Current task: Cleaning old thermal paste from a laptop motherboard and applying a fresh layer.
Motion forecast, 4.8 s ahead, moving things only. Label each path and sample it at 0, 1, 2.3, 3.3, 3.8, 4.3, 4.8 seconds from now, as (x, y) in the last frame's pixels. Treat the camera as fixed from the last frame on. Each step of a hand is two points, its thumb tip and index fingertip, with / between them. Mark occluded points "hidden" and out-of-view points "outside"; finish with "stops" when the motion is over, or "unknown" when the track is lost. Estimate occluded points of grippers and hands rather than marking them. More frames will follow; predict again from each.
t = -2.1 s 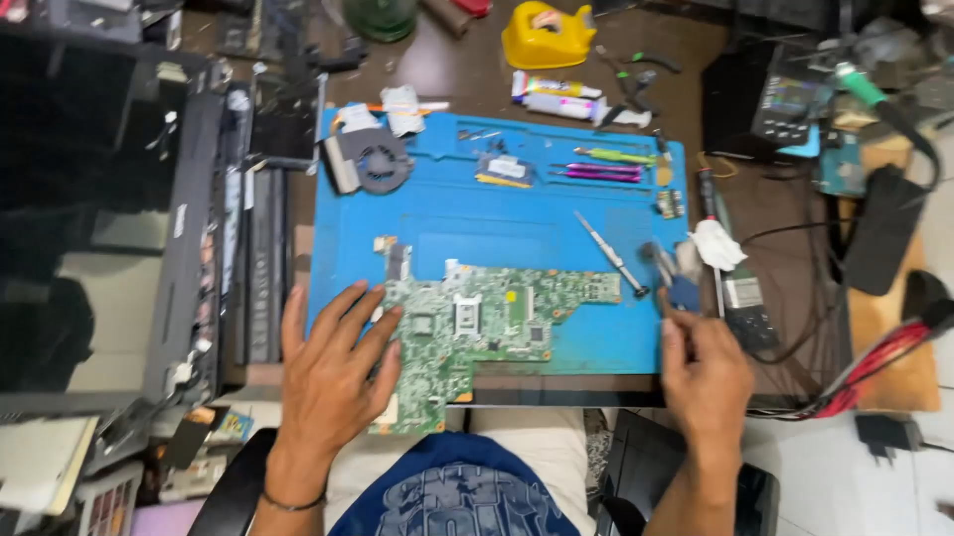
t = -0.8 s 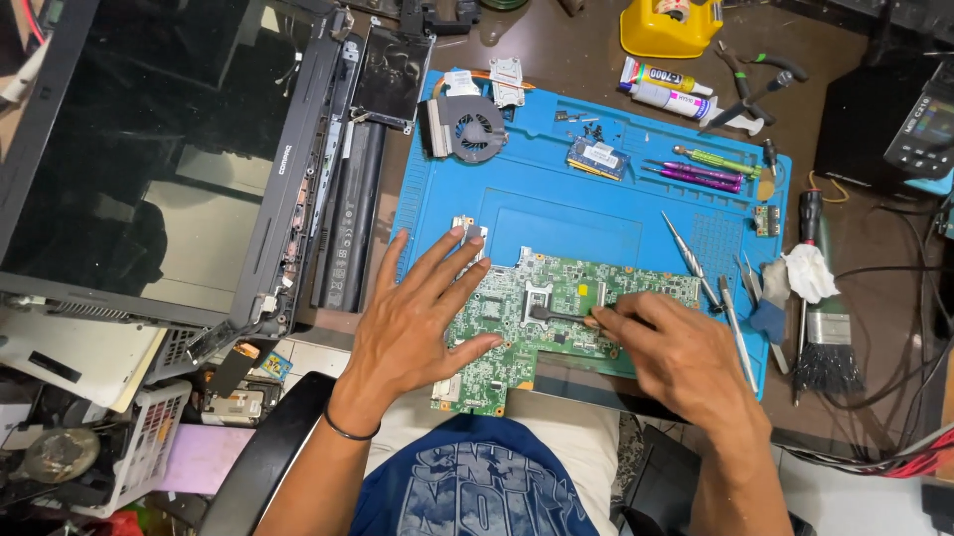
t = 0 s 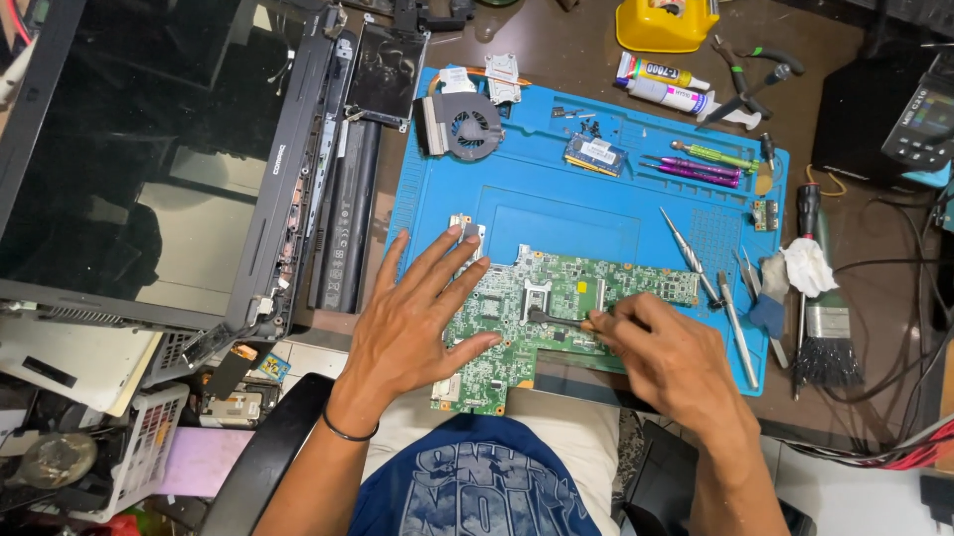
small toothbrush with brown-orange handle: (590, 325) (590, 273) (544, 299) (553, 272) (546, 267) (539, 273) (535, 283)
left hand: (502, 335)/(492, 258) (503, 336)/(493, 261) (507, 337)/(466, 231) stops
right hand: (611, 335)/(625, 342) (598, 279)/(605, 279) (568, 306)/(559, 295) (567, 273)/(574, 278) (565, 266)/(558, 268) (547, 277)/(560, 279) (555, 285)/(555, 285)

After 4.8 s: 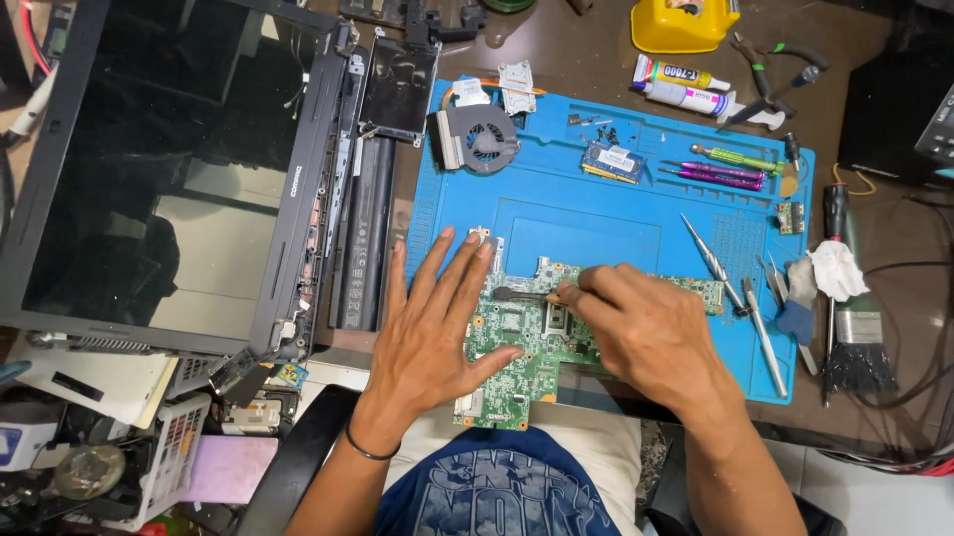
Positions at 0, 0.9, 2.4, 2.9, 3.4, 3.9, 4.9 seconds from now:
small toothbrush with brown-orange handle: (555, 298) (561, 289) (568, 281) (576, 279) (578, 280) (568, 282) (564, 279)
right hand: (575, 300)/(575, 300) (585, 290)/(574, 285) (586, 291)/(575, 276) (603, 281)/(578, 273) (611, 283)/(580, 273) (600, 282)/(575, 272) (605, 274)/(568, 266)

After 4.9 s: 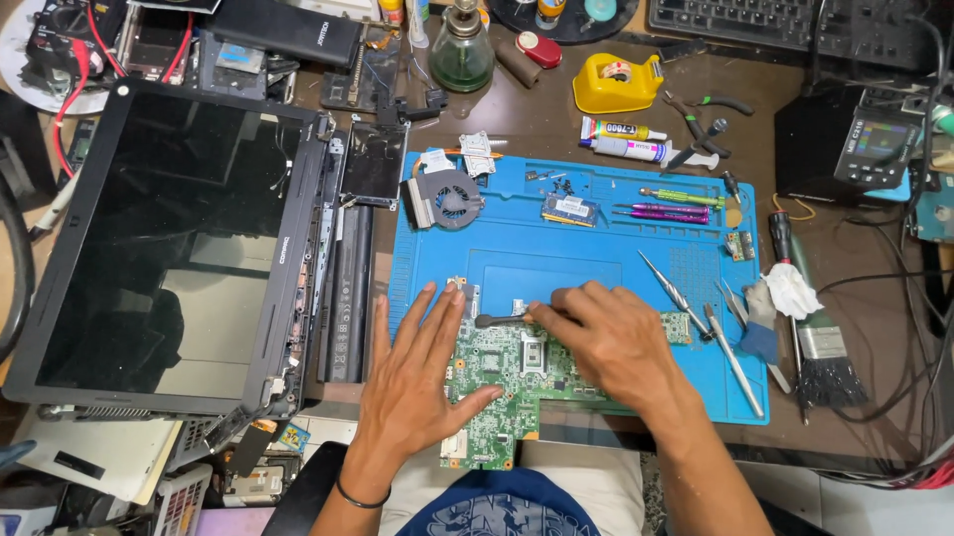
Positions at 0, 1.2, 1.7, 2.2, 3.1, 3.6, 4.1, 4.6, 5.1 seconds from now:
small toothbrush with brown-orange handle: (534, 317) (510, 369) (508, 325) (504, 356) (506, 415) (510, 431) (531, 439) (563, 411) (489, 447)
left hand: (504, 390)/(462, 295) (444, 370)/(441, 285) (429, 355)/(432, 284) (428, 348)/(422, 301) (455, 351)/(460, 327) (452, 355)/(456, 330) (450, 358)/(459, 335) stops
right hand: (572, 310)/(536, 306) (542, 360)/(525, 369) (538, 325)/(525, 324) (529, 363)/(520, 363) (529, 407)/(525, 406) (525, 429)/(525, 425) (546, 437)/(553, 433) (579, 413)/(576, 400) (527, 435)/(504, 429)

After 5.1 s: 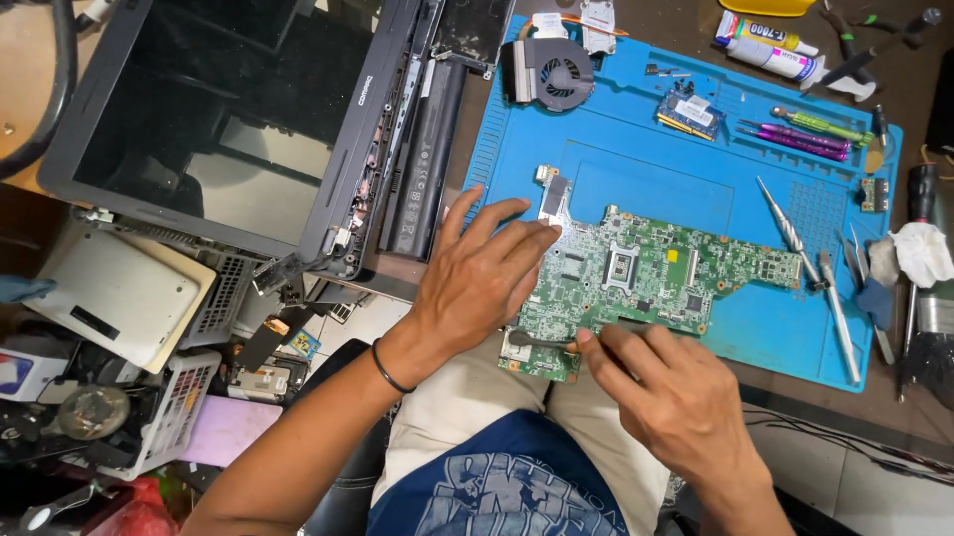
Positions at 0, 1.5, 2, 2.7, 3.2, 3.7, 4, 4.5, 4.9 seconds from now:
small toothbrush with brown-orange handle: (577, 347) (814, 282) stops
wide paintbrush with green handle: (936, 302) (953, 282) (887, 353) (471, 306) (465, 331) (463, 354) (482, 388) outside outside
left hand: (532, 252)/(555, 232) (528, 404)/(549, 265) (527, 405)/(543, 266) (522, 396)/(525, 273) (520, 394)/(521, 287) (520, 363)/(523, 278) (517, 377)/(531, 274) (522, 396)/(531, 281) (529, 394)/(531, 288)
right hand: (609, 349)/(585, 337) (925, 300)/outside (789, 380)/(805, 317) (496, 352)/(490, 313) (492, 362)/(493, 329) (502, 368)/(494, 336) (522, 375)/(501, 337) outside outside

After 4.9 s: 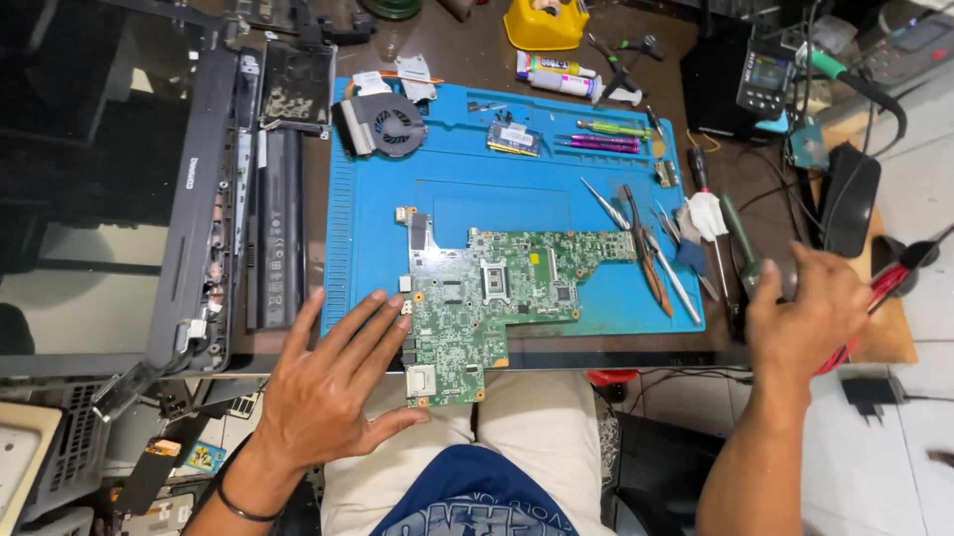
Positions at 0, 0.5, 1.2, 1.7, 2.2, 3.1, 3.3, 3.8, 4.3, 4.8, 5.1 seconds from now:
small toothbrush with brown-orange handle: (644, 250) (661, 236) (506, 369) (560, 356) (524, 340) (544, 339) (546, 344) (546, 319) (562, 338) (563, 324) (570, 322)
left hand: (436, 420)/(409, 318) (443, 388)/(415, 307) stops
right hand: (762, 266)/(776, 250) (654, 267)/(663, 260) (573, 369)/(521, 353) (628, 367)/(562, 347) (578, 334)/(532, 321) (604, 340)/(552, 322) (608, 348)/(554, 326) (589, 325)/(554, 303) (620, 341)/(569, 324) (605, 328)/(566, 314) (616, 335)/(572, 315)

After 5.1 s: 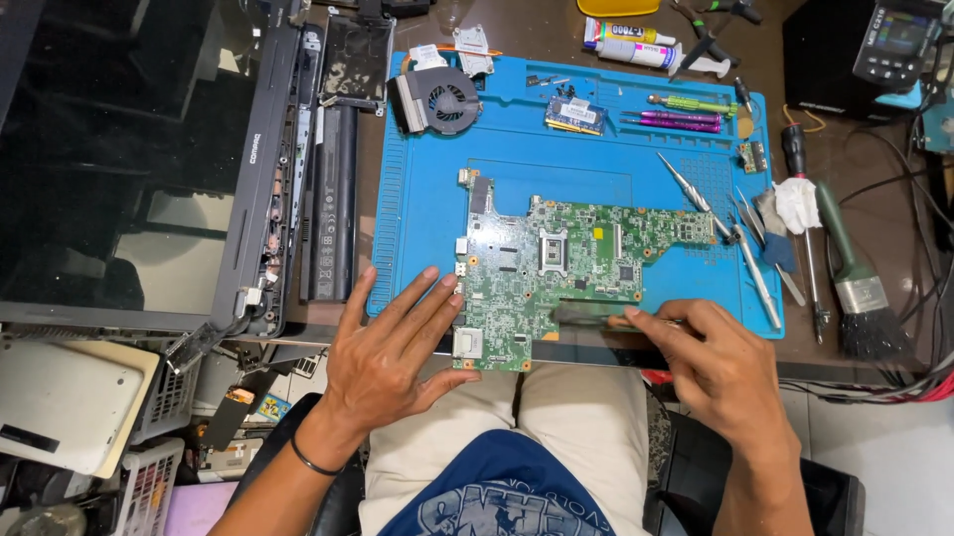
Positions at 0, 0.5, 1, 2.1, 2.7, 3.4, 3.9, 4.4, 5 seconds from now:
small toothbrush with brown-orange handle: (623, 320) (582, 342) (566, 354) (617, 294) (644, 296) (685, 300) (675, 299) (691, 278) (670, 237)
left hand: (486, 373)/(463, 294) (488, 374)/(463, 294) (488, 374)/(462, 295) (487, 376)/(463, 294) (489, 376)/(464, 294) (486, 375)/(463, 296) (496, 331)/(487, 283) (560, 291)/(559, 228) (559, 289)/(558, 233)
right hand: (675, 338)/(626, 313) (635, 344)/(582, 334) (618, 358)/(571, 342) (653, 317)/(617, 292) (685, 325)/(650, 292) (729, 328)/(691, 294) (738, 322)/(694, 292) (699, 297)/(693, 303) (682, 253)/(680, 266)

